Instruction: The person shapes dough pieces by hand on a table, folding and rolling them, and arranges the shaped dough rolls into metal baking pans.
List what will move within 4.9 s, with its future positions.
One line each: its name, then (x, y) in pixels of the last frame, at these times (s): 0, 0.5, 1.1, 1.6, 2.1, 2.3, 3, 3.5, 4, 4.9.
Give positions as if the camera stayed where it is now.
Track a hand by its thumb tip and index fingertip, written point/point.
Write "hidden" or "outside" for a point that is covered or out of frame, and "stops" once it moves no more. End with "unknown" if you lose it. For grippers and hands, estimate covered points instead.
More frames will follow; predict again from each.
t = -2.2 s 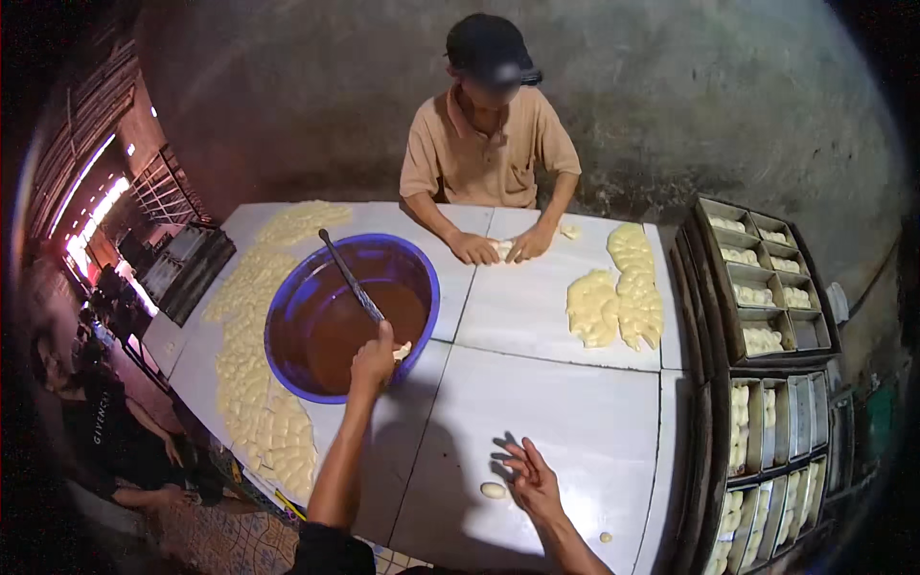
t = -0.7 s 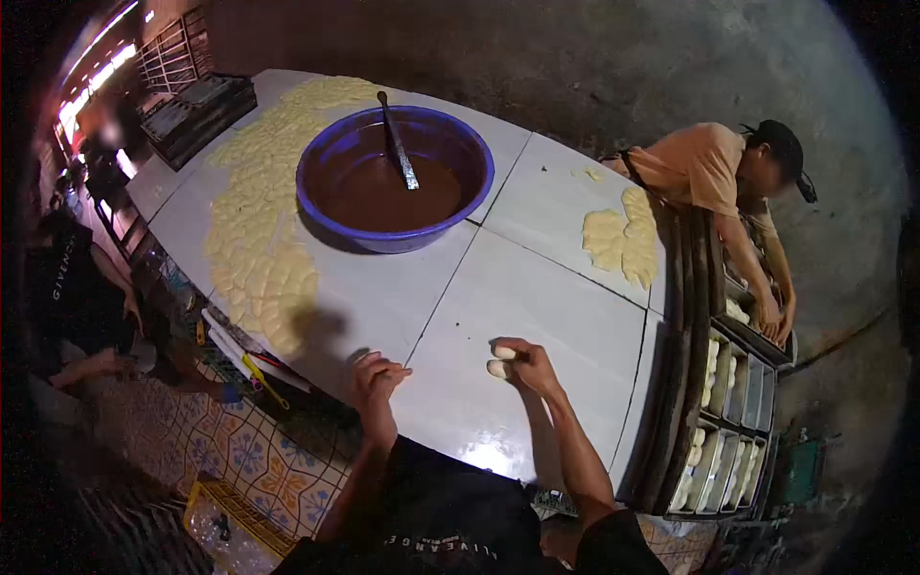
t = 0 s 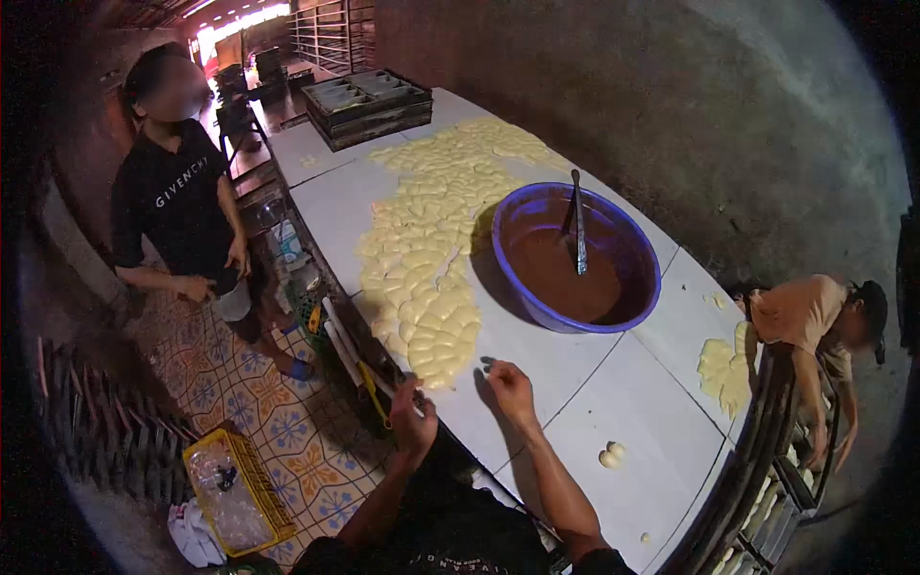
rounded dough piece: hidden (513, 388) (551, 424) (561, 426) (576, 420) (561, 420) (584, 399) stops
oblong dough piece: hidden hidden hidden hidden hidden hidden (453, 368) (606, 452) (551, 459) (551, 458)
left hand: (427, 393)/(420, 379) (456, 382)/(452, 352) (519, 409)/(519, 384) (502, 355)/(508, 374) (521, 408)/(522, 377) (541, 434)/(529, 379) (450, 387)/(426, 350) (438, 395)/(429, 356) (386, 393)/(389, 361) (404, 377)/(416, 353)
right hand: (490, 372)/(493, 362) (518, 388)/(537, 377) (552, 418)/(554, 394) (564, 427)/(565, 421) (576, 417)/(583, 405) (557, 409)/(559, 395) (448, 368)/(462, 361) (620, 444)/(618, 438) (547, 434)/(550, 433) (525, 421)/(531, 408)

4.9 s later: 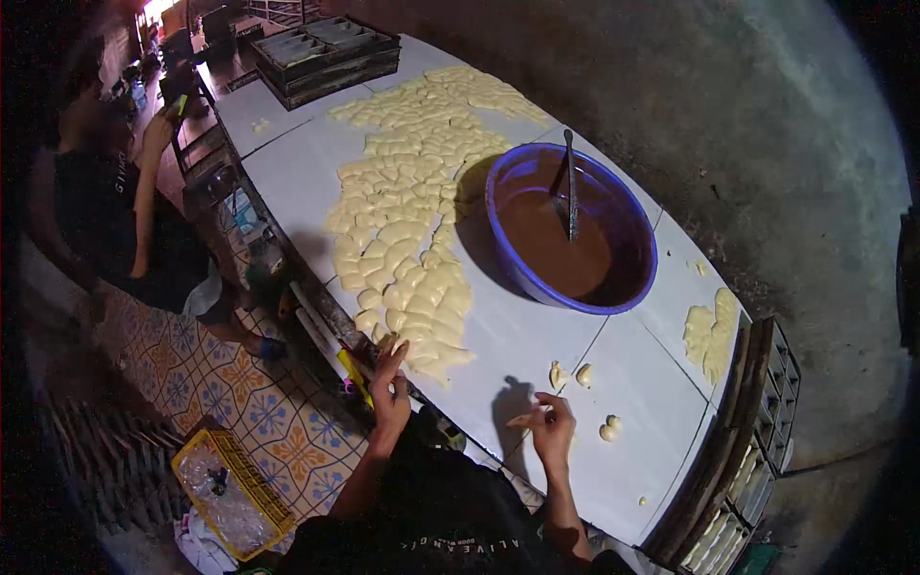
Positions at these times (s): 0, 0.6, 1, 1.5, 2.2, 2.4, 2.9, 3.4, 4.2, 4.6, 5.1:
triangular dough piece: hidden (463, 474) (564, 348) stops
teardrop dough piece: hidden hidden hidden (477, 395) (589, 444) (677, 462) (614, 381) stops
small dough lump: hidden hidden hidden hidden hidden hidden hidden (487, 447) (561, 448) (613, 487) (636, 454)
ragged dough lump: hidden hidden hidden hidden hidden hidden hidden hidden hidden (571, 448) (559, 434)
left hand: (400, 371)/(412, 344) (407, 368)/(421, 350) (413, 362)/(422, 347) (424, 366)/(427, 334) (508, 403)/(516, 390) (488, 389)/(496, 376) (469, 427)/(477, 412) (485, 452)/(486, 439) (571, 454)/(568, 439) (579, 427)/(573, 437) (564, 416)/(566, 393)
right hand: (531, 404)/(535, 390) (484, 465)/(475, 452) (546, 379)/(551, 366) (487, 391)/(502, 394) (608, 434)/(610, 419) (702, 455)/(708, 425) (474, 361)/(470, 339) (479, 400)/(479, 395) (581, 467)/(579, 460) (621, 493)/(620, 484) (628, 464)/(640, 450)

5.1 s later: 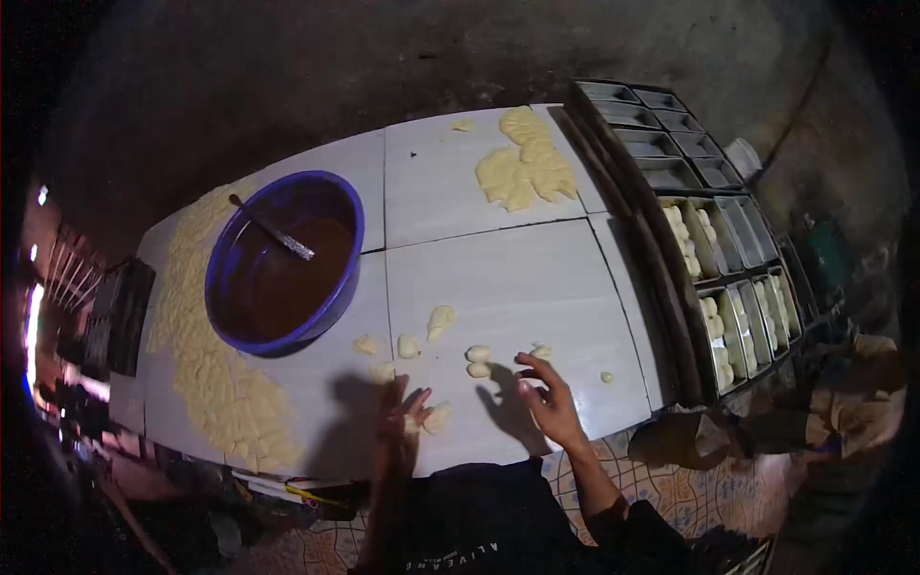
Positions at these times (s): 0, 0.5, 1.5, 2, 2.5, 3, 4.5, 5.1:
ragged dough lump: (411, 424) (519, 410) stops
small round dough lump: hidden hidden hidden (339, 432) (539, 333) (515, 299) stops
left hand: (399, 406)/(403, 377) (339, 438)/(332, 431) (316, 432)/(296, 419) (323, 435)/(294, 420) (354, 420)/(349, 416) (325, 408)/(311, 395) (376, 384)/(383, 360) (312, 457)/(298, 450)
right hand: (527, 382)/(527, 357) (510, 397)/(512, 377) (312, 417)/(309, 411) (354, 414)/(370, 410) (566, 298)/(532, 303) (431, 367)/(425, 350) (467, 374)/(468, 353) (339, 392)/(323, 386)

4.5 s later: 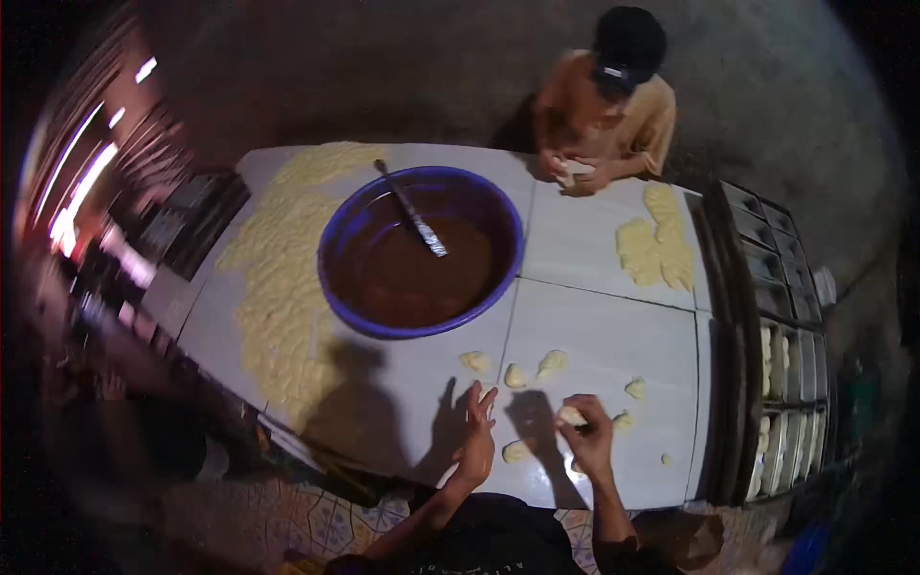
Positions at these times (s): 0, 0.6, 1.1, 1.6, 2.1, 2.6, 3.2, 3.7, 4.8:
plump dough lump: (572, 415) hidden hidden hidden (639, 389) stops
curved dough strip: hidden hidden hidden hidden hidden (268, 369) (612, 460) (680, 443) (680, 443)
left hand: (477, 407)/(485, 385) (363, 447)/(352, 437) (375, 432)/(366, 421) (372, 376)/(371, 356) (341, 372)/(345, 376) (284, 361)/(294, 355) (591, 479)/(591, 464) (558, 460)/(563, 446) (333, 418)/(330, 401)
right hand: (562, 421)/(570, 403) (421, 397)/(405, 386) (347, 339)/(346, 334) (432, 352)/(430, 352) (532, 365)/(529, 359) (622, 398)/(621, 385) (617, 454)/(617, 443) (645, 434)/(659, 415) (363, 393)/(357, 381)

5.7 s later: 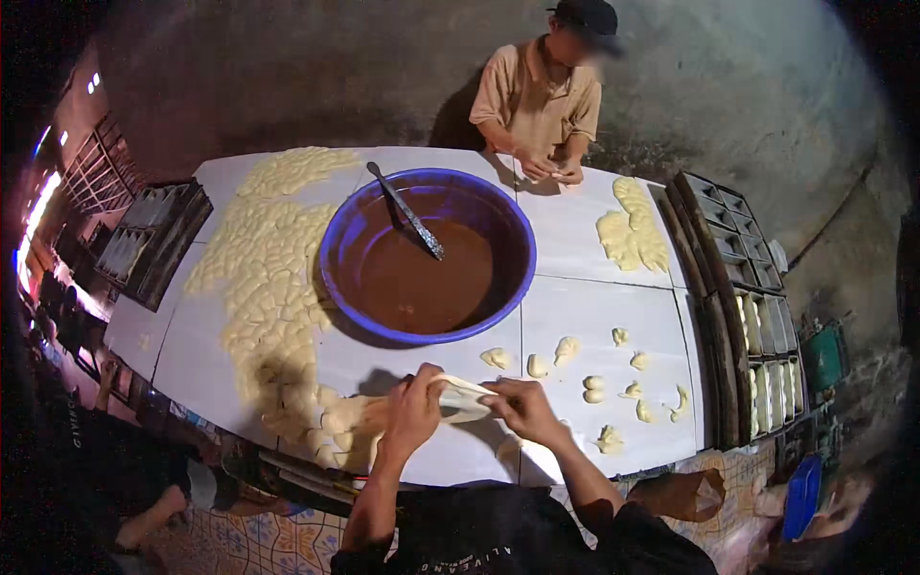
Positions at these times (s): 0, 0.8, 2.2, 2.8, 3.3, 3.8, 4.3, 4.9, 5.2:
pale dough piece: hidden (621, 415) (602, 425) (650, 384) (651, 372) stops
left hand: (441, 376)/(437, 375) (534, 416)/(524, 391) (594, 411)/(592, 431) (536, 401)/(540, 404) (605, 421)/(590, 384) (419, 455)/(413, 445) (402, 448)/(399, 433) (416, 412)/(414, 398) (415, 423)/(405, 399)
right hand: (485, 396)/(480, 386) (634, 408)/(623, 397) (605, 423)/(605, 409) (678, 376)/(674, 356) (586, 415)/(574, 407) (519, 425)/(506, 414) (455, 424)/(436, 398) (547, 409)/(543, 406) (608, 436)/(608, 406)

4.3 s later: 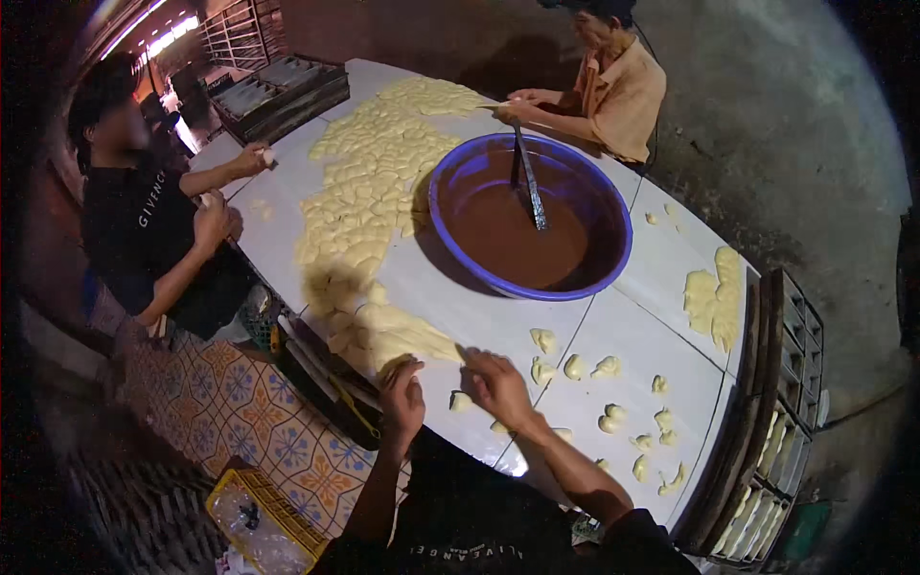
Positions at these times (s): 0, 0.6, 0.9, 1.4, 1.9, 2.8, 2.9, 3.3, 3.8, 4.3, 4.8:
elongated dough piece: hidden hidden hidden (418, 387) (513, 428) (541, 462) stops
small dough ball: hidden hidden hidden hidden hidden (553, 418) (613, 429) (673, 507) (666, 504) (658, 501) (627, 497)
left hand: (413, 373)/(419, 359) (445, 351)/(450, 338) (439, 358)/(443, 331) (423, 377)/(425, 364) (463, 427)/(450, 380) (422, 360)/(432, 339) (430, 359)/(432, 336) (404, 224)/(408, 216) (484, 395)/(478, 372) (568, 406)/(590, 412) (540, 381)/(552, 396)
right hand: (473, 377)/(471, 344) (562, 408)/(560, 404) (598, 469)/(614, 443) (564, 466)/(576, 451) (500, 418)/(497, 410) (552, 422)/(551, 421) (616, 441)/(608, 442) (674, 492)/(669, 495) (644, 474)/(658, 461) (547, 464)/(551, 448) (622, 498)/(634, 491)

